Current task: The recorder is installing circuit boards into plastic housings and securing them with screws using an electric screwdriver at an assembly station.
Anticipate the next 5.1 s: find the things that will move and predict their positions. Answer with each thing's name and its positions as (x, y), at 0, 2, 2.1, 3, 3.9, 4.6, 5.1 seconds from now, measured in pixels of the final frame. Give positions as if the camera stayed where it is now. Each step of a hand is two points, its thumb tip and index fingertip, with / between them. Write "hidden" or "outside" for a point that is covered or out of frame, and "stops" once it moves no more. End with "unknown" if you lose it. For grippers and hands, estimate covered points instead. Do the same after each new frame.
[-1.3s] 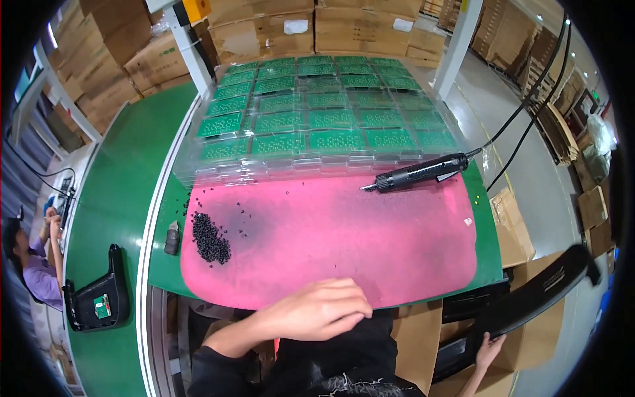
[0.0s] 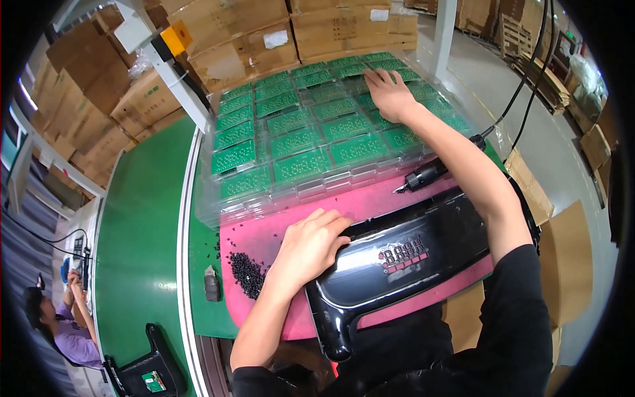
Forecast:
green circuit board: (385, 71) (402, 249) stops
black electric screwdriver: (442, 166) (442, 166) (442, 166) (442, 166) (434, 137) (487, 246) (487, 246)
left hand: (347, 239)/(345, 225) (369, 282)/(371, 241) (368, 282)/(371, 241) (364, 260)/(359, 230) (276, 234)/(278, 227) (382, 268)/(383, 256) (382, 260)/(385, 245)
right hand: (386, 101)/(370, 79) (427, 261)/(420, 225) (427, 262)/(420, 225) (439, 254)/(430, 213) (426, 134)/(422, 115) (572, 246)/(534, 212) (546, 289)/(521, 235)

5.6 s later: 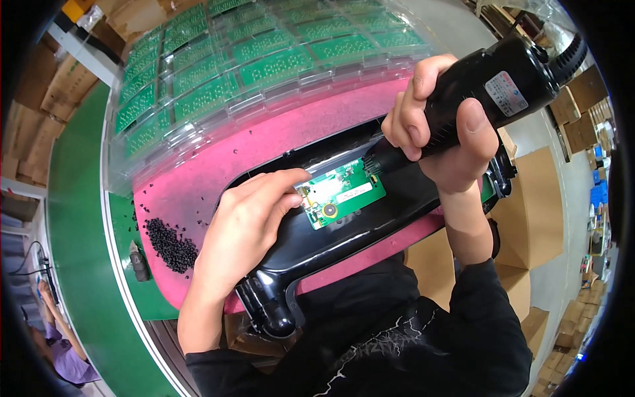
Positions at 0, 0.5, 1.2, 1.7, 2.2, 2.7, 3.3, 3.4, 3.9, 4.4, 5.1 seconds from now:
black electric screwdriver: (458, 104) (444, 99) (426, 160) (404, 133) (397, 115) (367, 98) (390, 107) (393, 118) (423, 153) (412, 167) (388, 181)
left hand: (294, 199)/(298, 175) (278, 217)/(306, 198) (316, 211)/(309, 190) (281, 190)/(288, 182) (282, 174)/(271, 180) (289, 191)/(287, 188) (303, 200)/(295, 196) (299, 204)/(293, 198) (314, 210)/(312, 199) (295, 178)/(274, 196) (300, 192)/(293, 188)
right hand: (474, 102)/(412, 83) (423, 113)/(388, 94) (597, 143)/(516, 65) (534, 151)/(392, 84) (355, 133)/(326, 112) (293, 141)/(287, 115) (326, 142)/(310, 115) (379, 122)/(334, 108) (545, 140)/(473, 95) (407, 236)/(351, 164) (365, 290)/(319, 202)

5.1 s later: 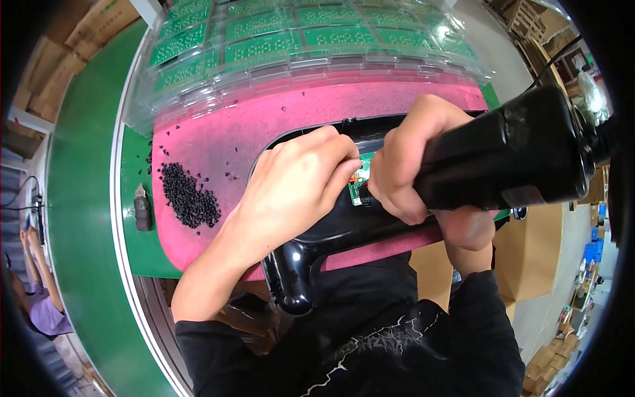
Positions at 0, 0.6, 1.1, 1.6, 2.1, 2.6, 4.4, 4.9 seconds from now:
green circuit board: (377, 179) (377, 179) (381, 176) (383, 177) (384, 175) (392, 174) hidden hidden
black electric screwdriver: (476, 164) (494, 164) (524, 159) (518, 152) (515, 158) (491, 110) (450, 90) (450, 90)
left hand: (351, 164)/(344, 158) (353, 185)/(352, 173) (355, 215)/(366, 154) (343, 212)/(362, 156) (344, 212)/(362, 157) (331, 143)/(333, 105) unknown
right hand: (477, 252)/(408, 169) (580, 213)/(544, 136) (581, 202)/(529, 128) (548, 154)/(499, 117) (527, 161)/(486, 119) (518, 89)/(481, 83) (435, 213)/(432, 225) (436, 237)/(434, 238)

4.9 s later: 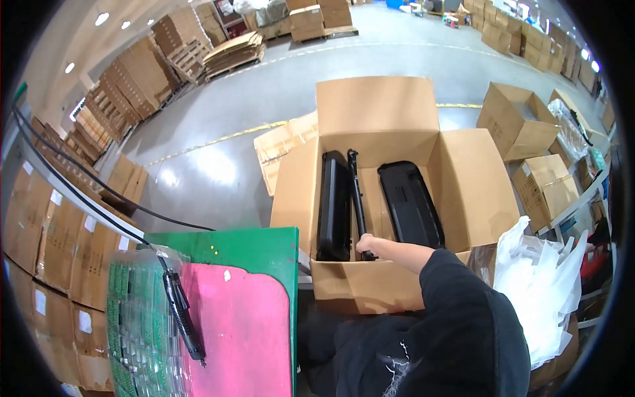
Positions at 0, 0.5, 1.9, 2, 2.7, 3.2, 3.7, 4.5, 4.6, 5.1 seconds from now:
black plastic housing: (358, 203) (310, 160) (282, 358) stops
green circuit board: hidden hidden (114, 273) (102, 303) outside outside (249, 396) (251, 395) (250, 395) outside
right hand: (362, 249)/(363, 250) (385, 216)/(386, 205) (134, 278)/(116, 275) (132, 297)/(108, 297) outside (262, 376)/(255, 374) (269, 378)/(233, 372) (266, 376)/(233, 371) (267, 375)/(232, 370) (201, 305)/(170, 289)

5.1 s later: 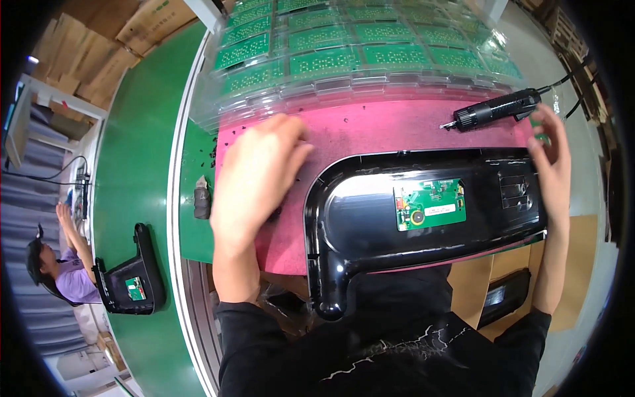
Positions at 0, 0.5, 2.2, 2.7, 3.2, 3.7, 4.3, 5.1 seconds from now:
black electric screwdriver: (494, 109) (500, 91) (569, 218) (552, 176) (541, 191) (532, 224) (551, 178) (542, 187)
left hand: (309, 153)/(302, 141) (282, 173)/(283, 168) (397, 205)/(401, 193) (398, 229)/(394, 219) (399, 225)/(394, 216) (408, 224)/(412, 211) (402, 219)/(400, 212) (405, 224)/(400, 213)
right hand: (530, 144)/(537, 104) (526, 67)/(542, 62) (593, 277)/(556, 162) (570, 190)/(526, 135) (598, 221)/(562, 161) (594, 291)/(591, 218) (582, 198)/(539, 143) (581, 207)/(530, 145)

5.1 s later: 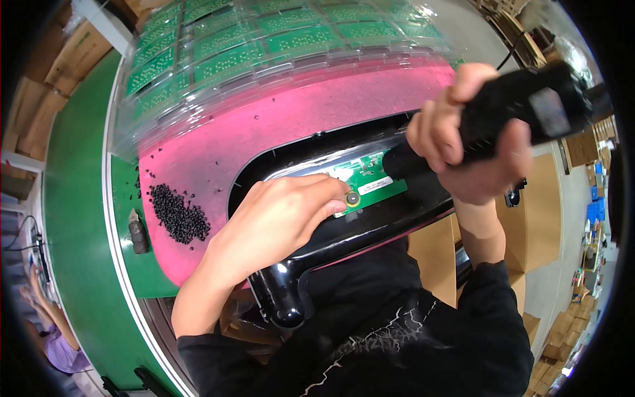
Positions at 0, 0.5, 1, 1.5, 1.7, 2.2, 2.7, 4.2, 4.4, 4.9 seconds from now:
black electric screwdriver: (481, 119) (472, 173) (461, 142) (407, 124) (398, 117) (466, 178) (464, 178) (498, 196) (493, 203) (490, 211)
left hand: (341, 209)/(333, 199) (337, 205)/(331, 189) (302, 157)/(299, 153) (322, 181)/(313, 178) (325, 187)/(317, 180) (339, 195)/(335, 186) (214, 170)/(205, 169) (273, 169)/(271, 161) (322, 194)/(322, 184) (331, 198)/(332, 189)
right hand: (537, 130)/(455, 82) (591, 231)/(543, 122) (568, 186)/(442, 82) (444, 151)/(365, 96) (413, 145)/(354, 96) (589, 224)/(524, 122) (535, 217)/(434, 140) (599, 254)/(578, 159) (593, 273)/(586, 173) (572, 294)/(572, 184)

